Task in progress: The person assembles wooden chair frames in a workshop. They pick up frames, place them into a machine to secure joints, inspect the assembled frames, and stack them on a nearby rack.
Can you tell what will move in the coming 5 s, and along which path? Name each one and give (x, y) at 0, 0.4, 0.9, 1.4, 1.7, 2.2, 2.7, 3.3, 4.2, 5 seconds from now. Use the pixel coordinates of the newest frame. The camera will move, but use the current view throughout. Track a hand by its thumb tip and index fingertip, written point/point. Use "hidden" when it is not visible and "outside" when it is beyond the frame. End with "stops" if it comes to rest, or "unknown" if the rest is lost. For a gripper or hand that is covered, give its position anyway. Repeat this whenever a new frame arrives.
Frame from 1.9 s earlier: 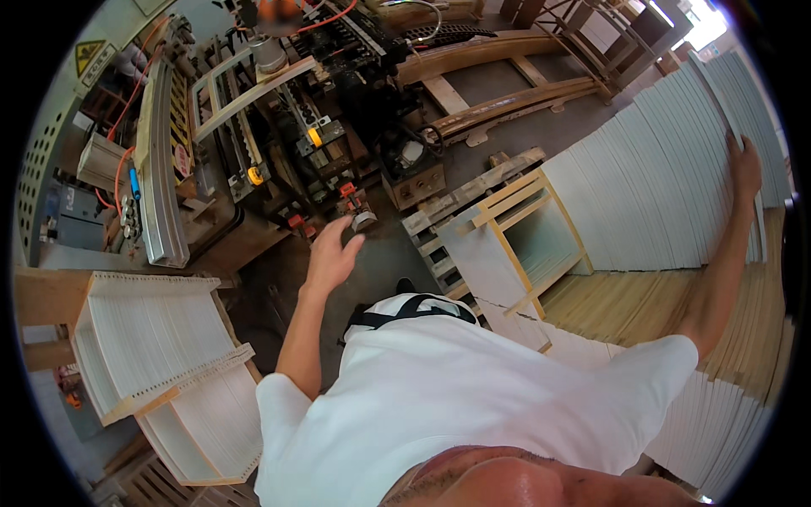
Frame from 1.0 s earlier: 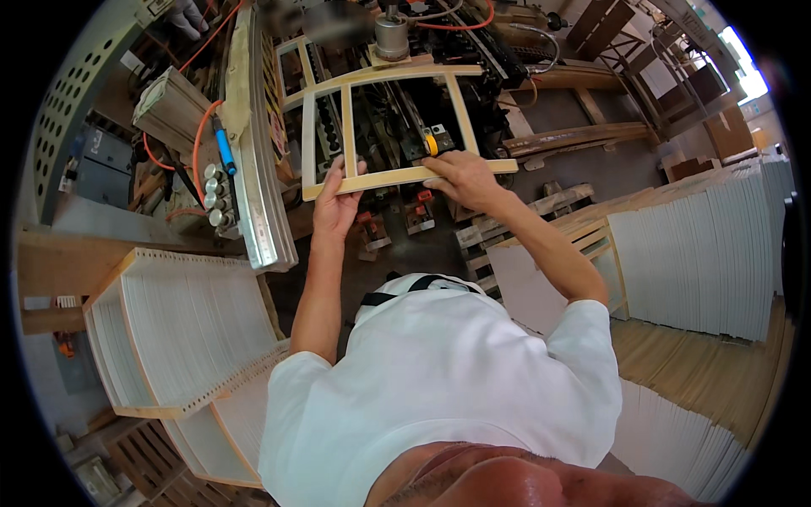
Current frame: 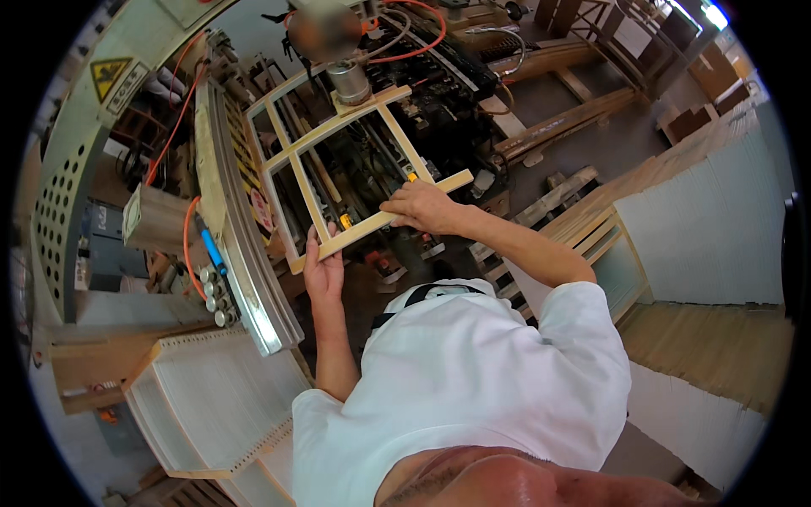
light wooden chair frame: (310, 112) (310, 112) (310, 112) (310, 112) (300, 114) (314, 129) (323, 143) (313, 142) (356, 201) (408, 349)
light wooden chair frame: (352, 171) (356, 169) (337, 152) (300, 109) (294, 106) (303, 101) (304, 102) (293, 111) (298, 112) (300, 112)
left hand: (309, 240)/(317, 224) (311, 249)/(315, 233) (295, 214)/(309, 205) (333, 179)/(348, 175) (295, 152)/(317, 144) (310, 172)/(320, 162) (332, 174)/(336, 167) (335, 164)/(339, 160) (373, 258)/(375, 249) (404, 382)/(409, 379)
right hand: (397, 226)/(386, 208) (397, 226)/(385, 209) (375, 185)/(364, 173) (331, 124)/(326, 123) (325, 132)/(317, 130) (324, 134)/(317, 132) (324, 134)/(316, 131) (322, 130)/(315, 129) (326, 135)/(318, 134) (313, 137)/(308, 137)

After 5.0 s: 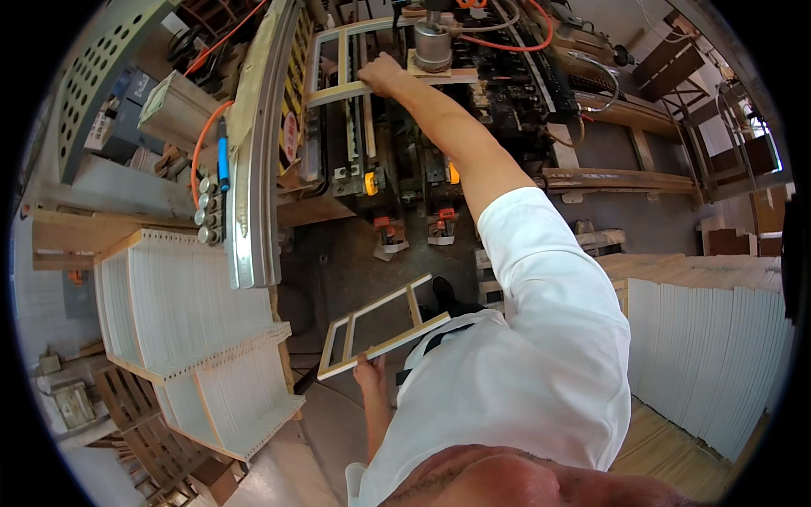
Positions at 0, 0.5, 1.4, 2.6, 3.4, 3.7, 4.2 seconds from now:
light wooden chair frame: (378, 323) (376, 321) (356, 328) (194, 396) (188, 413) stops
left hand: (361, 353)/(366, 351) (366, 339)/(370, 338) (371, 347)/(371, 344) (185, 427)/(191, 424) (201, 387)/(178, 384) (357, 338)/(350, 322) (460, 319)/(460, 300)
right hand: (376, 83)/(371, 82) (376, 82)/(372, 80) (383, 80)/(373, 75) (411, 283)/(409, 272) (471, 303)/(471, 291) (703, 276)/(723, 268) unknown

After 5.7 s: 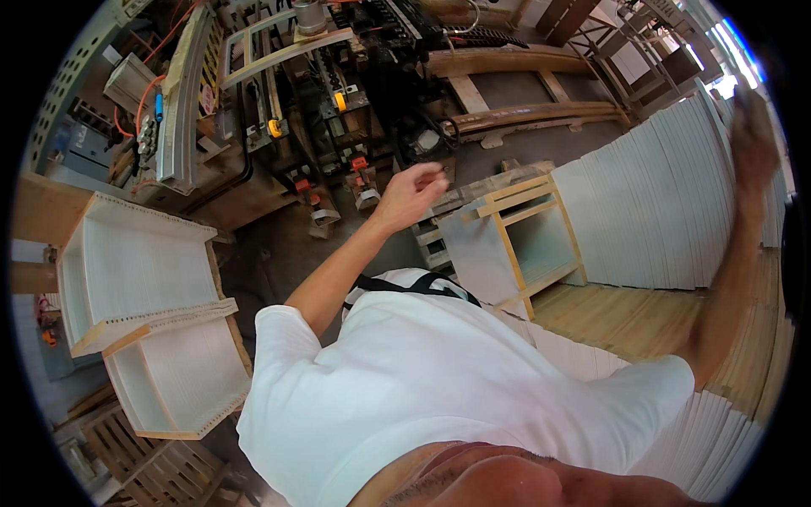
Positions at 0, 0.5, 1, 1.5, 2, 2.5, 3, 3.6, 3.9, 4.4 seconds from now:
light wooden chair frame: (276, 42) (276, 42) (276, 42) (276, 42) (276, 42) (267, 55) (270, 62) (275, 86) (279, 141) (295, 235)
light wooden chair frame: (741, 114) (333, 95) (285, 91) (277, 50) (270, 34) (265, 36) (265, 37) (264, 41) (266, 43) (272, 39)
left hand: (444, 183)/(439, 170) (303, 131)/(315, 118) (260, 132)/(269, 123) (241, 99)/(258, 94) (265, 79)/(282, 81) (259, 84)/(276, 79) (275, 85)/(287, 80) (274, 124)/(285, 120) (275, 208)/(289, 202) (278, 279)/(289, 280)
right hand: (740, 110)/(745, 91) (376, 145)/(364, 122) (319, 130)/(313, 118) (302, 81)/(295, 76) (288, 53)/(283, 51) (286, 58)/(279, 56) (289, 54)/(283, 52) (287, 56)/(282, 56) (287, 61)/(282, 60) (278, 61)/(272, 59)

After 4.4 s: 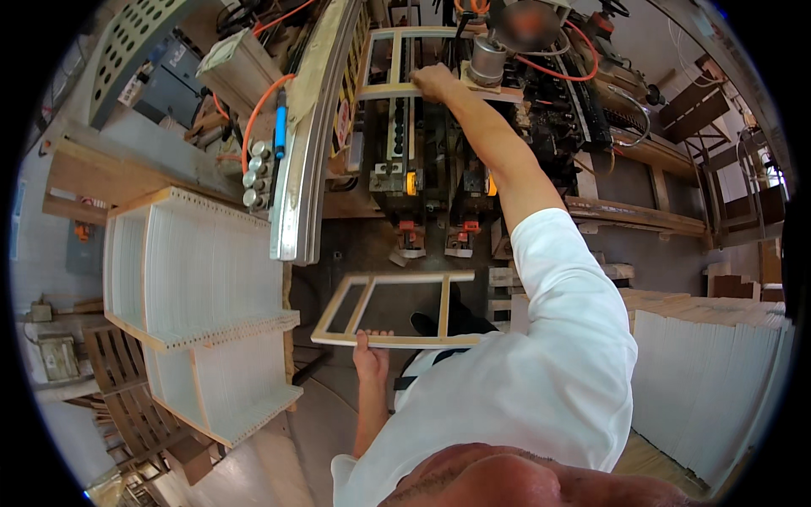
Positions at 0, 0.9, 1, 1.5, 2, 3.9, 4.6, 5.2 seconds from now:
light wooden chair frame: (395, 308) (379, 310) (377, 312) (333, 334) (209, 427) (177, 386) stops
light wooden chair frame: hidden hidden hidden hidden hidden (768, 370) (606, 275) (438, 167)
left hand: (359, 330)/(369, 335) (366, 316)/(370, 315) (370, 318)/(373, 318) (365, 368)/(363, 358) (199, 487)/(196, 472) (428, 324)/(427, 310) (518, 295)/(551, 285) (383, 188)/(399, 181)
right hand: (427, 89)/(420, 82) (426, 88)/(422, 84) (424, 88)/(419, 82) (431, 88)/(427, 74) (383, 170)/(382, 156) (769, 342)/(769, 346) (592, 324)/(593, 301) (460, 237)/(463, 216)

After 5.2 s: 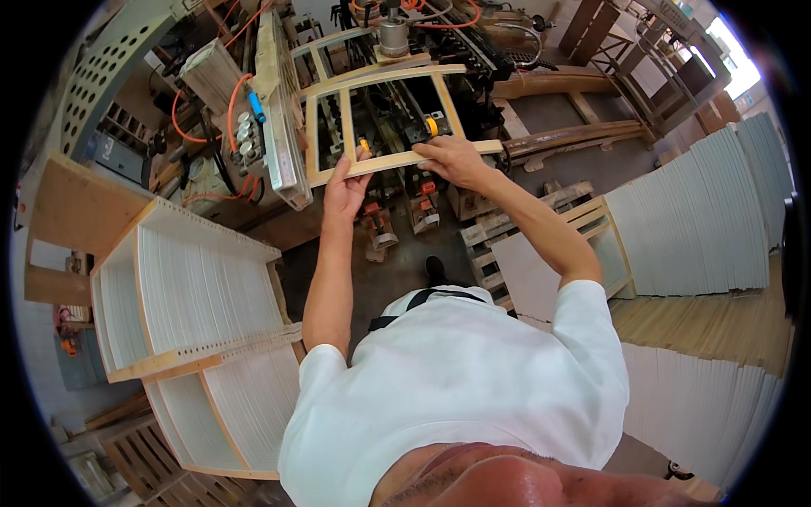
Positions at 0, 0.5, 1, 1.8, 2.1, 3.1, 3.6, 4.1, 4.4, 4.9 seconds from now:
light wooden chair frame: (351, 60) (351, 60) (351, 60) (351, 60) (348, 62) (397, 205) (391, 302) (390, 289) (387, 290) (346, 309)
light wooden chair frame: (384, 120) (382, 100) (382, 96) (355, 50) (351, 48) (344, 57) (340, 58) (340, 56) (346, 53) (337, 58)
left hand: (344, 157)/(355, 149) (334, 151)/(343, 143) (333, 147)/(341, 140) (345, 95)/(359, 99) (322, 91)/(344, 92) (396, 270)/(410, 260) (378, 318)/(384, 317) (379, 303)/(384, 303) (380, 304)/(384, 304) (396, 329)/(387, 325)
right hand: (424, 166)/(419, 148) (412, 153)/(404, 138) (410, 142)/(404, 129) (358, 77)/(356, 77) (353, 87)/(349, 80) (350, 80)/(341, 76) (349, 82)/(341, 81) (352, 83)/(345, 80) (352, 78)/(350, 78) (349, 82)/(344, 71)

